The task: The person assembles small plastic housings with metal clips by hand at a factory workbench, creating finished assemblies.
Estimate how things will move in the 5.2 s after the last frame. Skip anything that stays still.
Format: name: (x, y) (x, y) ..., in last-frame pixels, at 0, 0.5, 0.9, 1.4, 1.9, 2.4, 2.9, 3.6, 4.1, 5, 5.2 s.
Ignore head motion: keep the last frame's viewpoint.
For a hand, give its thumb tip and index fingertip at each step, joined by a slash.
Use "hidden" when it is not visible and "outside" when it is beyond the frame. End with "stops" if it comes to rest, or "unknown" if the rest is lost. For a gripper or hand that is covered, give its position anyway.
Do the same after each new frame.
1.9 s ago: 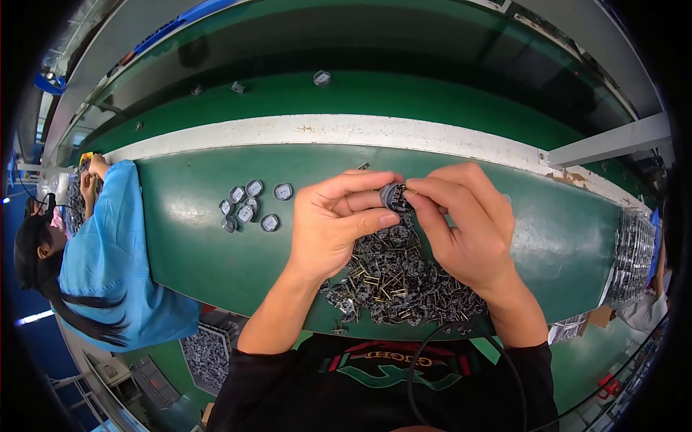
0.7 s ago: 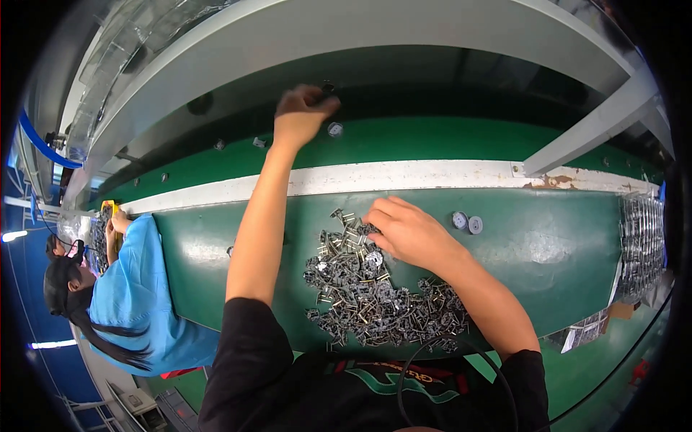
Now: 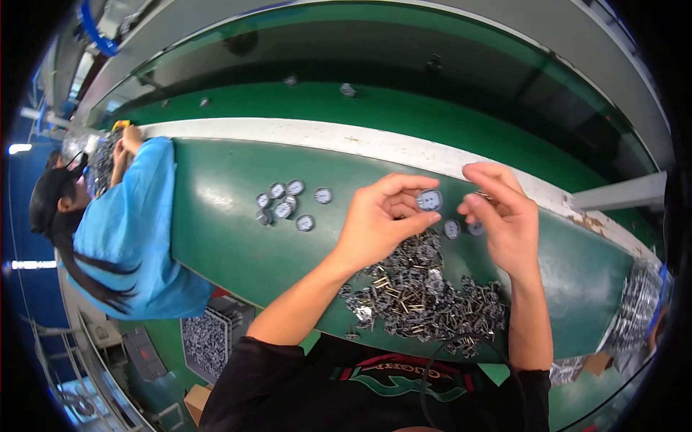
grey plastic housing: (429, 200) (449, 217) (443, 216) (471, 219) (466, 215) (475, 140) (489, 119) (507, 88) stops
grey plastic housing: (347, 90) (347, 90) (347, 90) (347, 90) (347, 90) (347, 90) (347, 90) (474, 125) (458, 213) (462, 209) (461, 188)
two-pronged metal clip: (482, 197) (443, 222) (433, 218) (444, 216) (440, 204) (450, 134) hidden hidden hidden hidden hidden
two-pronged metal clip: hidden hidden hidden hidden hidden hidden (437, 217) (494, 171) (449, 213) (445, 201) (443, 183)
left hand: (433, 221)/(432, 181) (440, 243)/(448, 201) (437, 233)/(446, 197) (438, 231)/(449, 192) (442, 214)/(449, 189) (449, 130)/(454, 118) (446, 56)/(446, 51) (470, 138)/(465, 121) (445, 229)/(444, 182) (448, 216)/(446, 178) (438, 174)/(440, 153)
right hand: (470, 198)/(467, 173) (455, 225)/(452, 211) (447, 222)/(443, 209) (454, 212)/(457, 207) (454, 208)/(449, 182) (435, 217)/(434, 198) (443, 224)/(444, 215) (490, 175)/(485, 161) (454, 209)/(461, 203) (458, 204)/(459, 195) (467, 196)/(457, 180)

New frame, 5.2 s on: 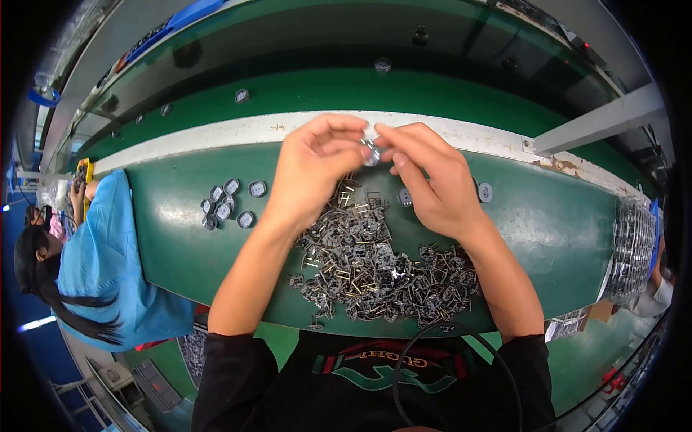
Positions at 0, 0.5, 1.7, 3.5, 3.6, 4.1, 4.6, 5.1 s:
grey plastic housing: (370, 151) hidden (478, 58) (478, 58) (478, 58) hidden hidden hidden
grey plastic housing: (383, 66) (383, 66) (351, 185) (364, 23) (385, 16) stops
grey plastic housing: (241, 95) (241, 95) (241, 95) (241, 95) (256, 104) (320, 145) (323, 157) (371, 181)
two-pronged metal clip: hidden hidden hidden hidden hidden hidden (363, 174) (399, 186)
left hand: (363, 145)/(363, 122) (348, 40)/(344, 31) (335, 186)/(343, 161) (352, 20)/(344, 18) (372, 79)/(369, 65) (323, 156)/(319, 126) (320, 174)/(313, 136) (365, 192)/(367, 161)
right hand: (398, 160)/(381, 145) (378, 195)/(370, 188) (403, 182)/(398, 167) (420, 203)/(416, 191) (411, 211)/(409, 201) (345, 164)/(346, 155) (362, 195)/(368, 177) (400, 194)/(394, 180)

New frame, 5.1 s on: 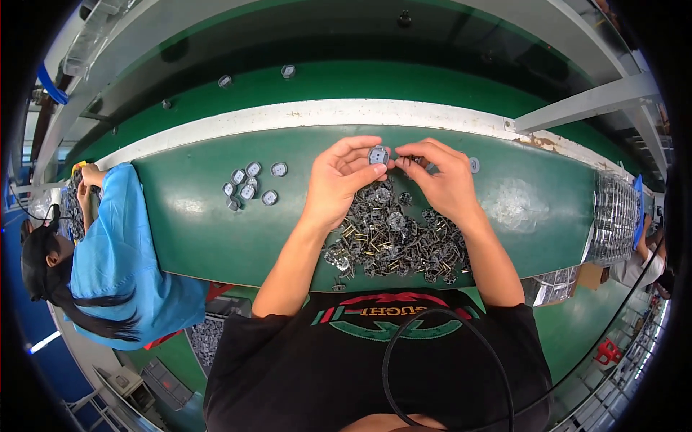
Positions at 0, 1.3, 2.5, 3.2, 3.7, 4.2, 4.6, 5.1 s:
grey plastic housing: (378, 157) (419, 171) (411, 97) (428, 32) (428, 32) hidden hidden hidden
grey plastic housing: (288, 71) (288, 71) hidden hidden (435, 126) (462, 180) (453, 172) (346, 50)
two-pronged metal clip: (404, 160) (407, 177) hidden hidden hidden hidden hidden hidden
two-pronged metal clip: hidden hidden hidden (473, 264) (464, 186) (427, 190) (413, 180) hidden
left hand: (378, 165)/(377, 140) (391, 188)/(391, 159) (393, 92)/(392, 81) (399, 79)/(399, 62) (411, 136)/(421, 103) (424, 208)/(425, 168) (400, 175)/(398, 147) (330, 50)/(328, 38)
right hand: (405, 166)/(400, 155) (413, 174)/(421, 170) (494, 210)/(497, 194) (476, 273)/(481, 260) (466, 181)/(469, 171) (431, 189)/(435, 180) (430, 183)/(425, 168) (412, 202)/(412, 201)

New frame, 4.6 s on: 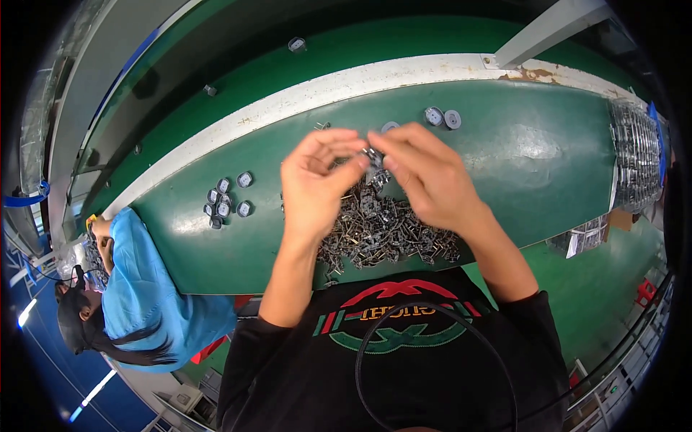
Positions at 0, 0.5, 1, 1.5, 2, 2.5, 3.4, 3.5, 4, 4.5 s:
grey plastic housing: (371, 157) (271, 37) (310, 20) (310, 20) (310, 20) hidden hidden hidden hidden hidden
grey plastic housing: (296, 44) (296, 44) (338, 49) (361, 171) (361, 165) (369, 176) hidden hidden hidden (288, 24)
pile of metal clips: (378, 229) (378, 229) (378, 229) (378, 229) (378, 229) (378, 229) (378, 229) (378, 229) (375, 223) (363, 197)
left hand: (359, 156)/(348, 125) (266, 41)/(261, 30) (323, 77)/(313, 58) (375, 184)/(368, 145) (370, 172)/(366, 140) (381, 179)/(378, 142) (252, 77)/(239, 64) (270, 171)/(250, 148) (369, 259)/(301, 206) (378, 262)/(309, 190)
right hand: (394, 157)/(381, 141) (390, 178)/(391, 177) (408, 190)/(395, 188) (385, 164)/(386, 155) (382, 164)/(380, 151) (390, 157)/(388, 149) (338, 107)/(327, 104) (331, 98)/(325, 91) (433, 268)/(471, 191) (407, 198)/(415, 155)

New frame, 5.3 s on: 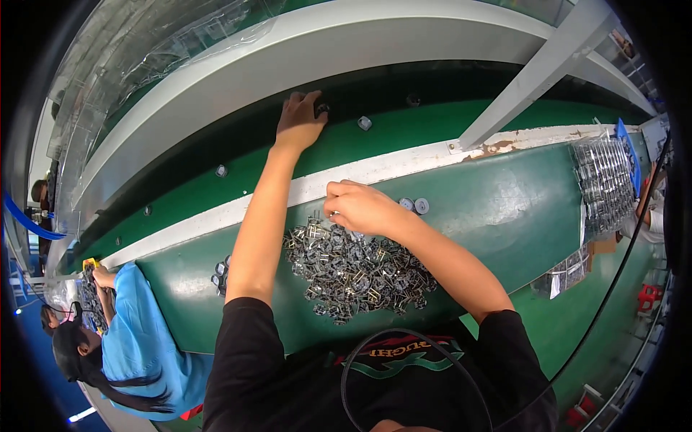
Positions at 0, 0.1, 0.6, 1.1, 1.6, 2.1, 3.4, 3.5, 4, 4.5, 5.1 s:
grey plastic housing: (322, 109) (325, 111) (349, 123) (349, 123) (349, 123) hidden hidden hidden hidden hidden hidden
grey plastic housing: (364, 123) (364, 123) (361, 178) (339, 246) (341, 252) (243, 159) (257, 152) stops
grey plastic housing: (221, 171) (221, 171) (221, 171) (221, 171) (221, 171) (221, 171) (298, 248) (301, 253) (308, 252) (304, 249) (258, 112)
two-pronged metal clip: hidden hidden (382, 197) (354, 241) (349, 249) hidden hidden hidden hidden hidden hidden
two-pronged metal clip: hidden hidden hidden hidden hidden hidden (335, 238) (332, 243) (329, 240) (316, 238) hidden
left hand: (325, 112)/(322, 94) (347, 110)/(346, 90) (352, 172)/(359, 165) (339, 256)/(340, 225) (347, 265)/(340, 240) (245, 163)/(242, 151) (303, 226)/(313, 210) (306, 236)/(315, 221) (317, 246)/(323, 222) (317, 242)/(314, 220) (260, 111)/(258, 111)
right hand: (337, 220)/(331, 215) (346, 216)/(344, 211) (385, 199)/(387, 188) (360, 242)/(361, 233) (357, 248)/(354, 242) (380, 212)/(366, 202) (340, 242)/(332, 232) (338, 245)/(332, 234) (340, 234)/(336, 224) (340, 244)/(329, 235) (347, 237)/(341, 230)

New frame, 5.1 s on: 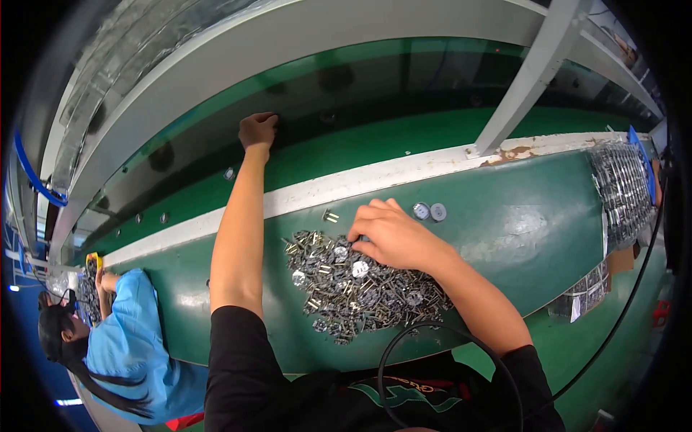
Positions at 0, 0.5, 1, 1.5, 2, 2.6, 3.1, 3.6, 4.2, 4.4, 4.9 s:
grey plastic housing: (272, 119) hidden hidden hidden (386, 81) stops
grey plastic housing: hidden hidden hidden (259, 233) (312, 242) (309, 258) (313, 258) (310, 256) (275, 113) (292, 111) (304, 105)
grey plastic housing: (229, 174) (229, 174) (229, 174) (229, 174) (229, 174) (229, 174) (229, 174) (229, 174) (229, 174) (229, 174) (356, 139)
two-pronged metal clip: hidden hidden hidden hidden (346, 236) (326, 255) (331, 255) (328, 254) hidden hidden hidden
two-pronged metal clip: (330, 216) (330, 216) (330, 216) (330, 216) (330, 216) (330, 216) (330, 216) (330, 216) (330, 216) (347, 211) (388, 199)
left hand: (274, 119)/(272, 119) (245, 240)/(242, 222) (252, 259)/(247, 242) (259, 243)/(254, 216) (311, 246)/(315, 219) (313, 259)/(326, 234) (317, 259)/(330, 235) (314, 255)/(323, 232) (274, 109)/(277, 106) (290, 104)/(289, 102) (359, 147)/(358, 134)
right hand: (356, 246)/(350, 238) (365, 239)/(368, 235) (330, 240)/(326, 233) (349, 223)/(332, 215) (348, 237)/(345, 220) (338, 253)/(328, 244) (340, 253)/(330, 245) (340, 249)/(323, 240) (345, 211)/(333, 205) (353, 219)/(336, 216) (386, 208)/(378, 200)

